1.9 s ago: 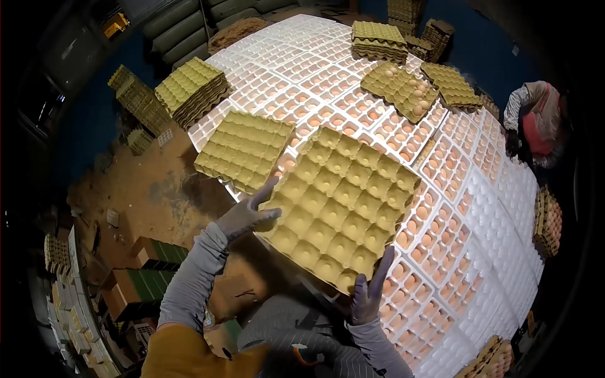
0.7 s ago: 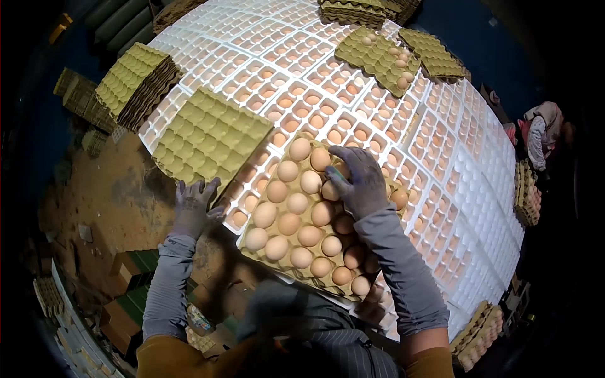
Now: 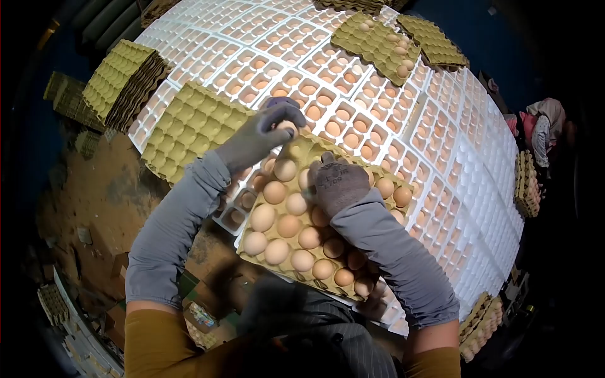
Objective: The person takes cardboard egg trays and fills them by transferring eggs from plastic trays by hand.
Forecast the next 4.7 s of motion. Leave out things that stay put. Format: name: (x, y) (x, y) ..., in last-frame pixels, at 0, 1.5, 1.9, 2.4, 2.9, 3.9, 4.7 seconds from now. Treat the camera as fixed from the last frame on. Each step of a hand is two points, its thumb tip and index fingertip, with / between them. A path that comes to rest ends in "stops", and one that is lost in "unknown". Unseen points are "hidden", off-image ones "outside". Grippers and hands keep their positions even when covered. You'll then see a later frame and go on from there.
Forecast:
handful of brown eggs: (286, 128) (329, 208) (455, 253) (477, 229) hidden hidden hidden
handful of brown eggs: hidden (422, 267) (446, 296) (479, 236) (481, 207) hidden hidden
handful of brown eggs: hidden hidden hidden hidden hidden (412, 196) (403, 209)
left hand: (293, 137)/(298, 123) (333, 182)/(334, 201) (460, 249)/(446, 244) (470, 238)/(476, 231) (477, 194)/(487, 184) (352, 171)/(365, 155) (360, 175)/(368, 159)
right hand: (310, 184)/(323, 174) (423, 264)/(415, 248) (457, 294)/(446, 280) (474, 240)/(481, 234) (476, 205)/(486, 196) (413, 201)/(417, 180) (390, 228)/(401, 209)

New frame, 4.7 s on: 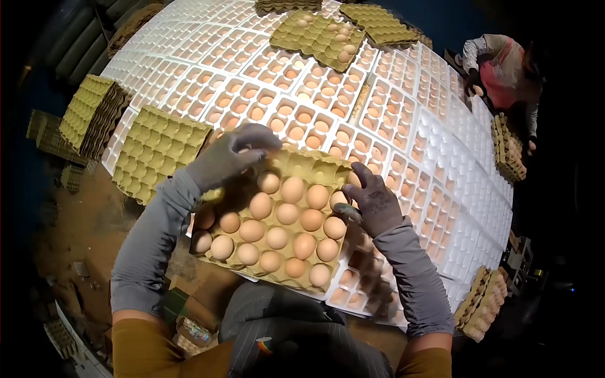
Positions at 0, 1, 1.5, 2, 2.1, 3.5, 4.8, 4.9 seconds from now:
handful of brown eggs: (248, 151) (408, 180) (433, 147) (462, 163) hidden hidden hidden hidden
handful of brown eggs: (348, 189) (429, 248) (459, 206) (471, 177) (471, 178) hidden hidden hidden
handful of brown eggs: hidden hidden hidden hidden hidden (256, 184) (252, 238) (255, 241)
handful of brown eggs: hidden hidden hidden hidden hidden (319, 198) (355, 219) (324, 205)
left hand: (272, 157)/(281, 141) (419, 164)/(402, 179) (433, 160)/(436, 155) (468, 165)/(470, 153) (468, 168)/(469, 156) (261, 169)/(264, 167) (231, 220)/(270, 222) (231, 219)/(272, 225)
right hand: (337, 211)/(345, 189) (451, 240)/(421, 232) (457, 212)/(461, 203) (467, 175)/(473, 171) (466, 175)/(471, 172) (316, 202)/(316, 179) (353, 224)/(342, 194) (313, 231)/(317, 207)

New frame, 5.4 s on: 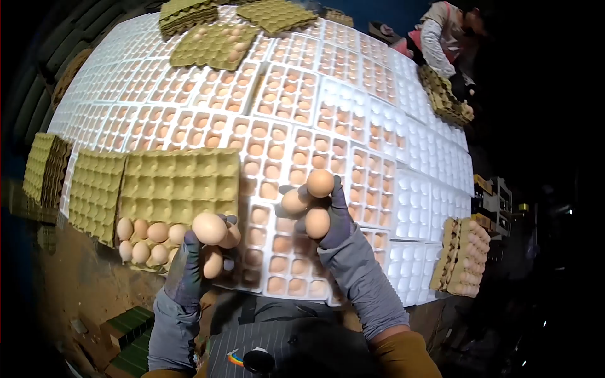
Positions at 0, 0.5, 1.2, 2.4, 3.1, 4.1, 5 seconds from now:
cardboard egg tray: (178, 203) (178, 203) (178, 203) (183, 214) (278, 218) stops
handful of brown eggs: (215, 238) (397, 148) (418, 151) hidden hidden hidden hidden
handful of brown eggs: (311, 200) (423, 212) (422, 156) hidden hidden hidden hidden
handful of brown eggs: hidden hidden hidden hidden hidden (248, 245) (270, 238)
handful of brown eggs: hidden hidden hidden hidden hidden (321, 241) (374, 248)
left hand: (184, 228)/(218, 219) (396, 152)/(395, 141) (418, 156)/(417, 145) (115, 221)/(128, 223) (197, 238)/(198, 222) (255, 254)/(245, 234) (259, 247)/(267, 227)
right hand: (337, 183)/(295, 181) (429, 206)/(419, 203) (425, 151)/(427, 146) (229, 217)/(225, 213) (340, 223)/(329, 215) (321, 247)/(322, 223) (381, 249)/(367, 231)

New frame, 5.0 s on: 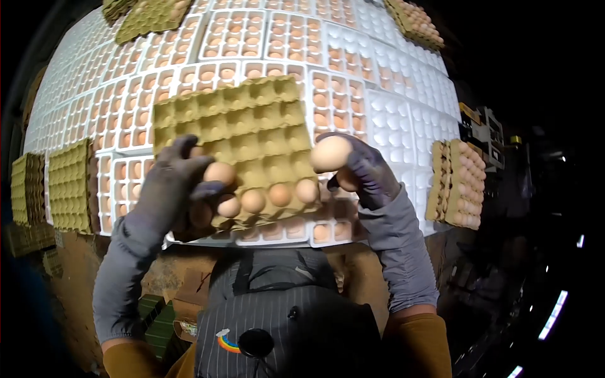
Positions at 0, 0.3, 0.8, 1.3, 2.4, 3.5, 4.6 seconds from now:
handful of brown eggs: (214, 170) (356, 238) (393, 212) hidden hidden hidden hidden
handful of brown eggs: (336, 161) (421, 222) (413, 227) hidden hidden hidden hidden
handful of brown eggs: hidden hidden hidden hidden (200, 214) (385, 202) hidden
handful of brown eggs: hidden hidden hidden hidden (293, 182) (405, 215) hidden
left hand: (203, 183)/(207, 158) (360, 265)/(362, 231) (394, 226)/(398, 215) (411, 210)/(418, 192) (204, 229)/(193, 196) (394, 210)/(382, 194) (378, 175)/(383, 150)
right hand: (342, 158)/(325, 143) (425, 226)/(420, 211) (405, 239)/(408, 226) (407, 209)/(407, 203) (292, 194)/(279, 167) (406, 217)/(406, 204) (401, 180)/(400, 165)

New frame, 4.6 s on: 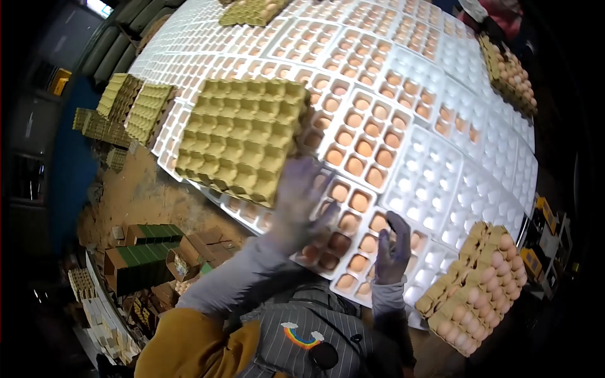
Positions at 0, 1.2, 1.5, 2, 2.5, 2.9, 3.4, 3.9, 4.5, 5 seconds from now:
cardboard egg tray: (241, 137) (155, 112) (148, 109) stops
handful of brown eggs: hidden hidden hidden hidden (503, 262) (501, 259) (489, 272) (465, 276) (405, 199) hidden
handful of brown eggs: hidden hidden hidden hidden (535, 257) (508, 271) (498, 285) (530, 288) (460, 230) (441, 190)
left hand: (330, 202)/(331, 170) (143, 136)/(132, 142) (157, 85)/(155, 73) (494, 247)/(504, 240) (510, 256)/(508, 243) (500, 262)/(504, 254) (481, 284)/(490, 266) (475, 259)/(463, 273) (399, 207)/(407, 191) (433, 178)/(438, 156)
right hand: (383, 233)/(390, 216) (207, 199)/(212, 171) (237, 219)/(245, 194) (479, 306)/(489, 296) (547, 253)/(545, 242) (509, 276)/(513, 264) (493, 290)/(501, 280) (529, 295)/(530, 277) (453, 243)/(463, 226) (436, 183)/(441, 169)

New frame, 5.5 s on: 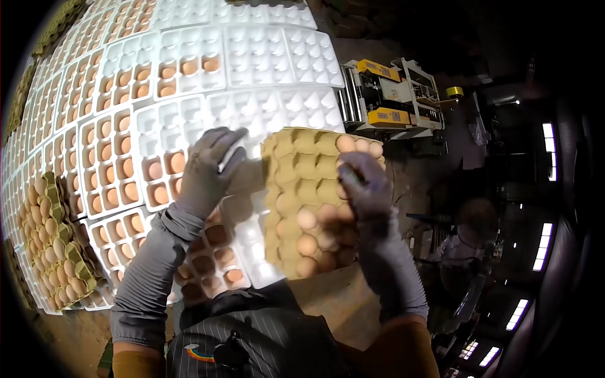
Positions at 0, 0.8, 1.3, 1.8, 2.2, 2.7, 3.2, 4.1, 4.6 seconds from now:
handful of brown eggs: hidden (362, 162) (383, 165) (369, 144) (362, 142) (205, 203) hidden hidden hidden
handful of brown eggs: hidden (374, 149) (402, 145) (402, 167) (423, 177) (333, 178) hidden hidden hidden
handful of brown eggs: hidden hidden hidden hidden hidden hidden hidden (317, 219) (320, 205)
left hand: (239, 152)/(241, 131) (372, 126)/(367, 122) (382, 172)/(383, 164) (378, 136)/(366, 134) (364, 163)/(362, 149) (198, 207)/(197, 200) (149, 131)/(147, 117) (308, 227)/(313, 207) (319, 205)/(313, 188)
right hand: (339, 177)/(341, 166) (374, 157)/(377, 140) (410, 144)/(393, 133) (407, 164)/(393, 155) (427, 170)/(412, 169) (340, 164)/(316, 163) (172, 144)/(168, 135) (360, 210)/(361, 193) (366, 218)/(361, 202)

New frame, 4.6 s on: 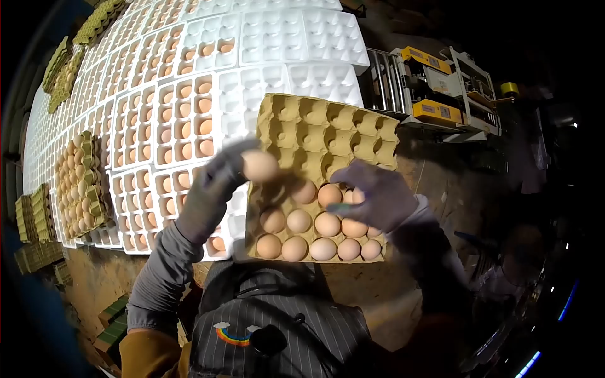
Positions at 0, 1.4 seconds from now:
handful of brown eggs: (259, 166) (208, 146)
handful of brown eggs: (342, 196) (337, 160)
left hand: (248, 162)/(258, 148) (195, 147)/(204, 150)
right hand: (340, 202)/(340, 182) (341, 176)/(330, 151)

